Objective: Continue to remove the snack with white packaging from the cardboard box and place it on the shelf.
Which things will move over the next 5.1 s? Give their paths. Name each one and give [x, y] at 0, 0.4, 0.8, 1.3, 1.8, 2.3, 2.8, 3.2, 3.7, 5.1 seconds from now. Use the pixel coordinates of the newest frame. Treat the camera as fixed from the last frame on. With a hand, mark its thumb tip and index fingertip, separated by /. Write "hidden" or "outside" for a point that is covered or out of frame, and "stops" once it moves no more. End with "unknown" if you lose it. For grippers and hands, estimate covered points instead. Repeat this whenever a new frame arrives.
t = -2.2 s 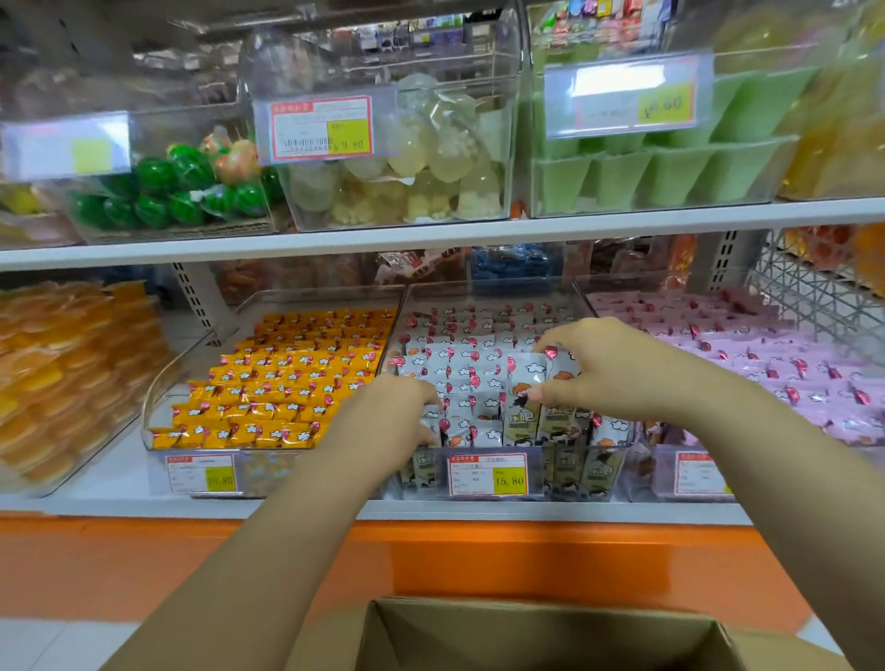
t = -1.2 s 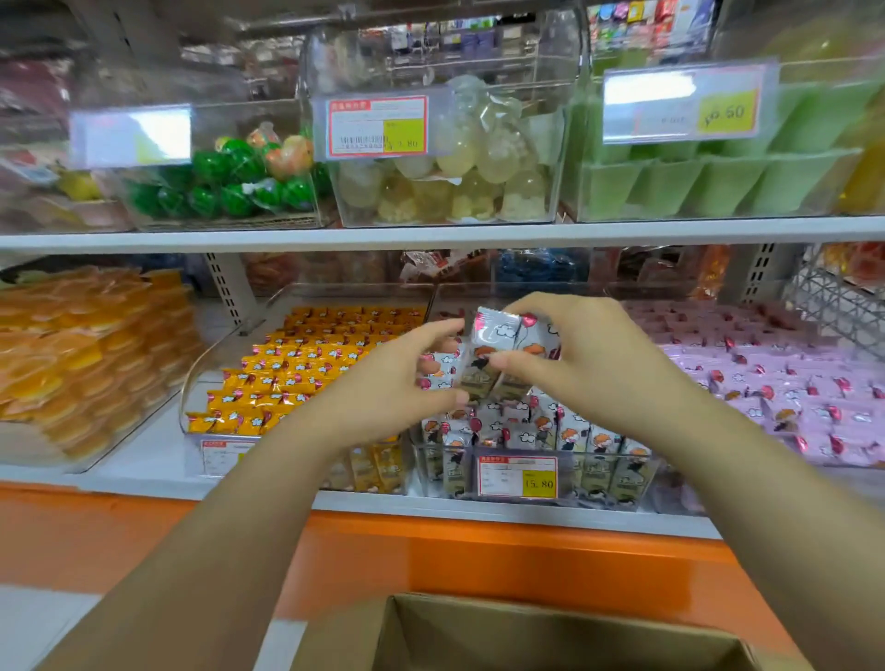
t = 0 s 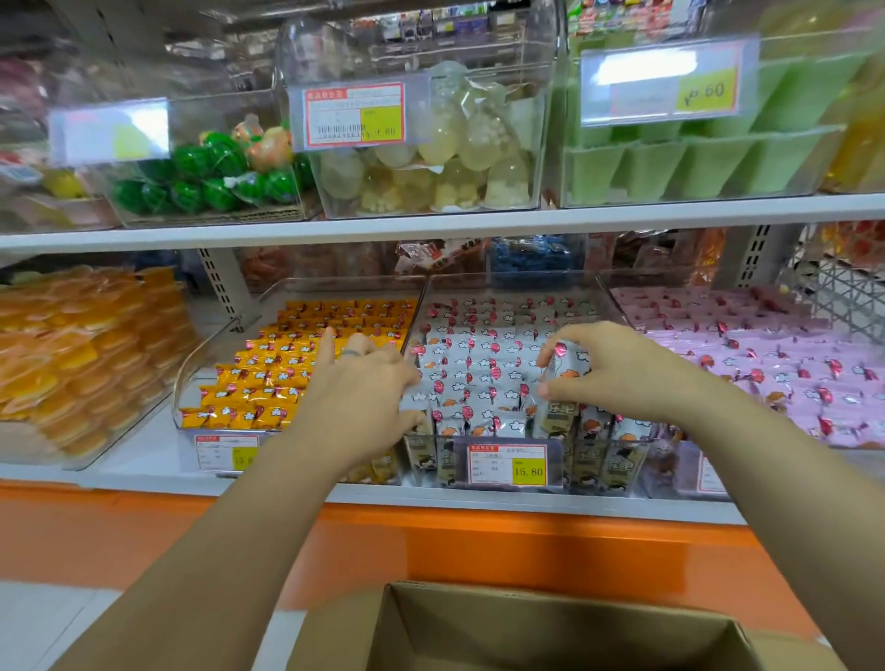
white snack packet: [419, 426] [423, 440] [422, 437] [419, 438] [421, 439] [422, 442] [423, 451] [421, 455] hidden hidden
white snack packet: [560, 386] [551, 394] [550, 393] [549, 395] [551, 391] [542, 394] [540, 396] [555, 393] [562, 399] [589, 434]
left hand: [435, 403]/[425, 365] [437, 420]/[429, 380] [425, 414]/[432, 374] [424, 421]/[433, 384] [424, 420]/[429, 387] [427, 422]/[436, 394] [409, 403]/[410, 418] [424, 394]/[432, 378] [513, 404]/[508, 411] [584, 414]/[586, 375]
right hand: [530, 383]/[540, 368] [515, 401]/[521, 379] [516, 398]/[521, 363] [514, 402]/[520, 360] [521, 389]/[533, 375] [509, 394]/[527, 379] [509, 386]/[526, 365] [525, 387]/[536, 361] [547, 395]/[554, 360] [600, 426]/[603, 396]

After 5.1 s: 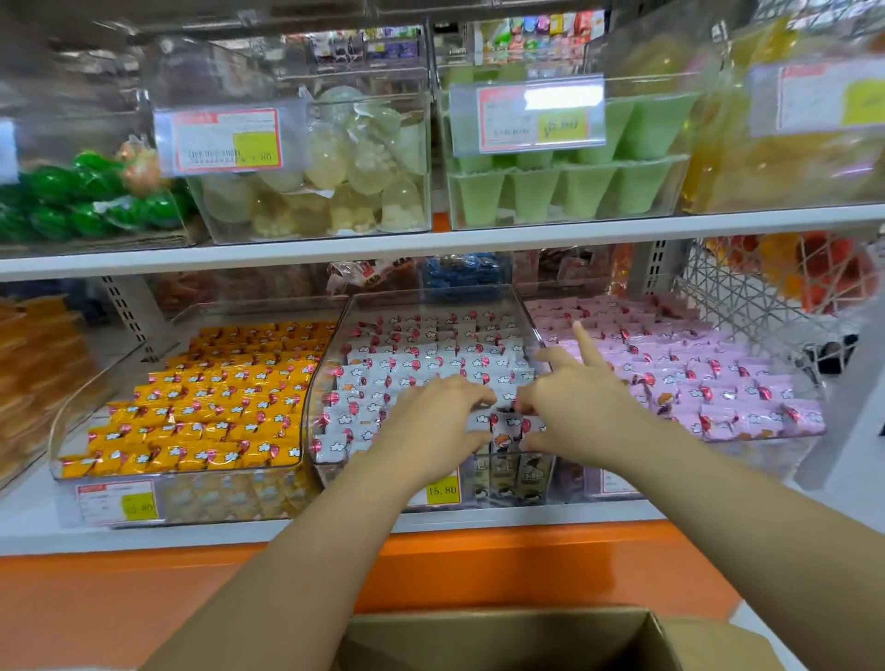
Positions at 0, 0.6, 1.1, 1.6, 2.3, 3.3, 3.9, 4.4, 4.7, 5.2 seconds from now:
left hand: [496, 426]/[499, 387] [484, 433]/[484, 396] [487, 431]/[480, 394] [507, 418]/[500, 389] [477, 433]/[481, 422] outside outside outside outside outside
right hand: [512, 436]/[517, 406] [503, 434]/[510, 412] [516, 424]/[504, 396] [520, 419]/[513, 387] [534, 443]/[530, 442] outside outside outside outside outside

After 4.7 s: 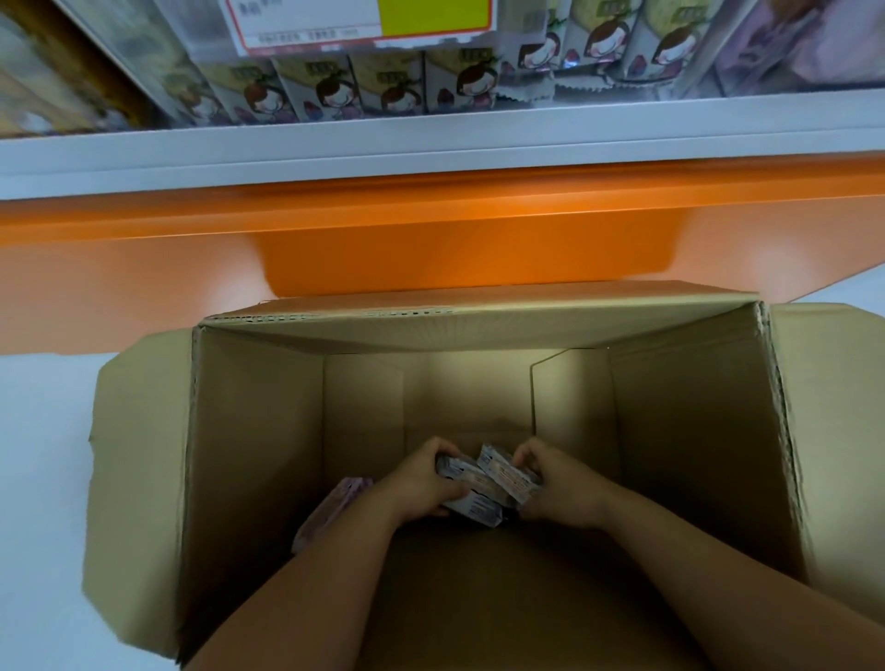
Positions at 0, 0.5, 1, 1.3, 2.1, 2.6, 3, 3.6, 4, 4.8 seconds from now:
white snack packet: [507, 475] [507, 468] [504, 477] [502, 465] [637, 375] hidden hidden outside outside hidden
white snack packet: [472, 476] [482, 462] [472, 470] [470, 464] [516, 414] hidden hidden hidden hidden hidden
white snack packet: [472, 506] [471, 484] [472, 499] [468, 498] [493, 612] hidden hidden hidden hidden hidden
left hand: [467, 484]/[463, 453] [468, 458]/[463, 421] [480, 452]/[470, 438] [487, 432]/[477, 427] [627, 396]/[563, 256] unknown
right hand: [519, 510]/[510, 462] [511, 491]/[501, 462] [492, 484]/[495, 445] [488, 462]/[476, 435] [561, 361]/[571, 222] unknown

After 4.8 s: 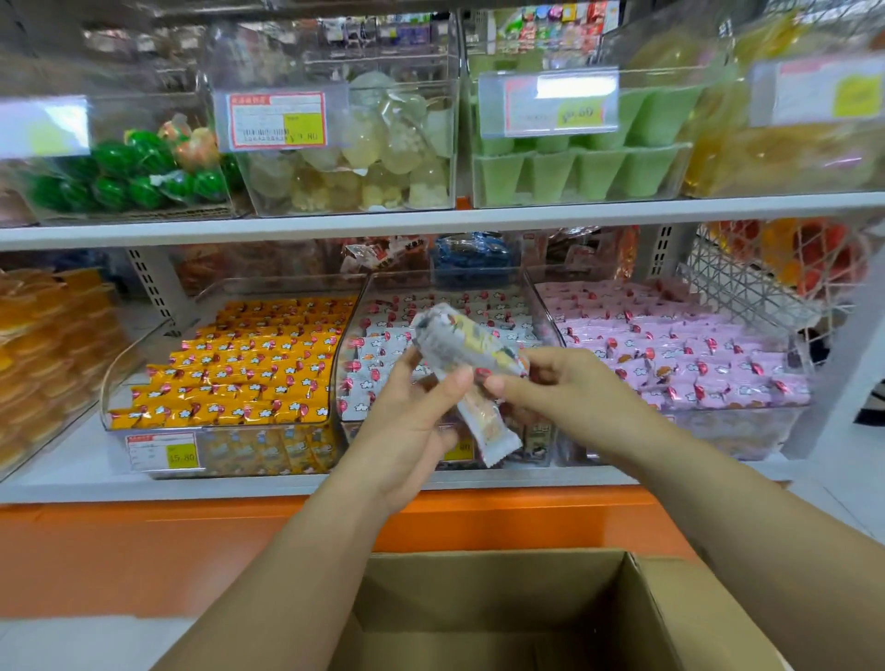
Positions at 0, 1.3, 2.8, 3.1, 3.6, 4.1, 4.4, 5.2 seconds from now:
white snack packet: [472, 346] [528, 378] [516, 419] [515, 420] hidden hidden hidden hidden
white snack packet: [483, 419] [449, 381] [544, 385] [542, 411] [537, 413] [539, 405] [540, 404] [540, 413]
left hand: [472, 376]/[459, 337] [436, 365]/[453, 354] [512, 387]/[511, 394] [511, 384]/[513, 385] [518, 386]/[520, 383] [559, 393]/[542, 360] [568, 389]/[522, 390] [541, 363]/[541, 365]
right hand: [481, 381]/[481, 384] [535, 366]/[515, 336] [535, 377]/[531, 344] [530, 397]/[522, 368] [529, 378]/[521, 373] [579, 374]/[569, 355] [566, 378]/[562, 353] [541, 392]/[542, 372]

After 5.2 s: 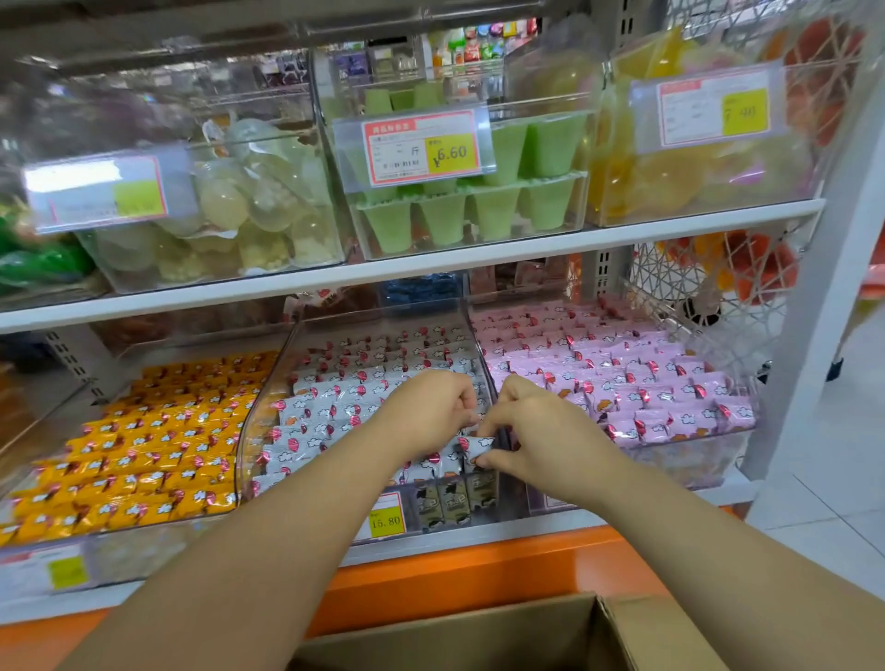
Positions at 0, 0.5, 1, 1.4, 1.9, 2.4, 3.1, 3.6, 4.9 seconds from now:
left hand: [473, 411]/[471, 414] [472, 415]/[478, 411] [485, 451]/[468, 415] [480, 446]/[468, 414] [479, 459]/[473, 420] [486, 462]/[463, 448] [487, 459]/[480, 418] [489, 463]/[481, 427] [469, 446]/[464, 430]
right hand: [468, 451]/[471, 425] [468, 442]/[478, 442] [496, 414]/[491, 388] [506, 433]/[502, 410] [508, 440]/[501, 415] [489, 406]/[476, 377] [467, 404]/[465, 402] [464, 411]/[473, 413] [483, 423]/[461, 415]

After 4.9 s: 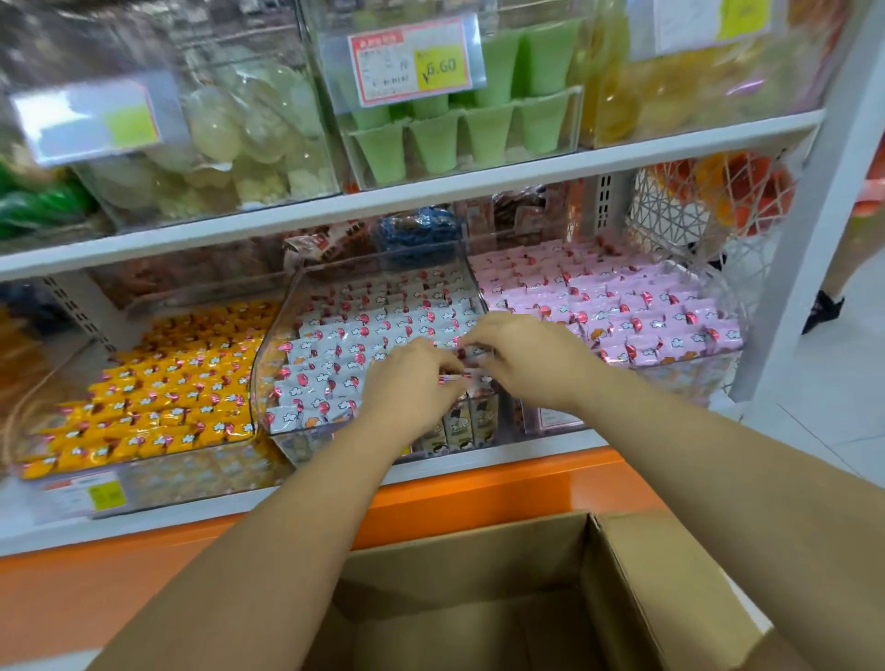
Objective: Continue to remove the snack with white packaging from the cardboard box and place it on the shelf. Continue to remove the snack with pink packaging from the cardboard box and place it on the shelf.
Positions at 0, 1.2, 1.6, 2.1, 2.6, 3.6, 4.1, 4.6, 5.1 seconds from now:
pink snack packet: hidden outside outside [411, 659] [457, 512] [559, 346] [545, 334] [555, 354] [542, 383]
left hand: [470, 372]/[464, 360] [373, 581]/[392, 572] outside [398, 643]/[418, 634] [452, 468]/[446, 436] [534, 328]/[520, 288] [522, 312]/[506, 292] [542, 365]/[524, 326] [540, 370]/[522, 336]
right hand: [482, 350]/[462, 344] [460, 582]/[445, 562] [466, 636]/[454, 627] [452, 656]/[441, 616] [509, 502]/[500, 480] [572, 384]/[553, 349] [571, 382]/[550, 346] [568, 378]/[549, 342] [570, 388]/[552, 355]

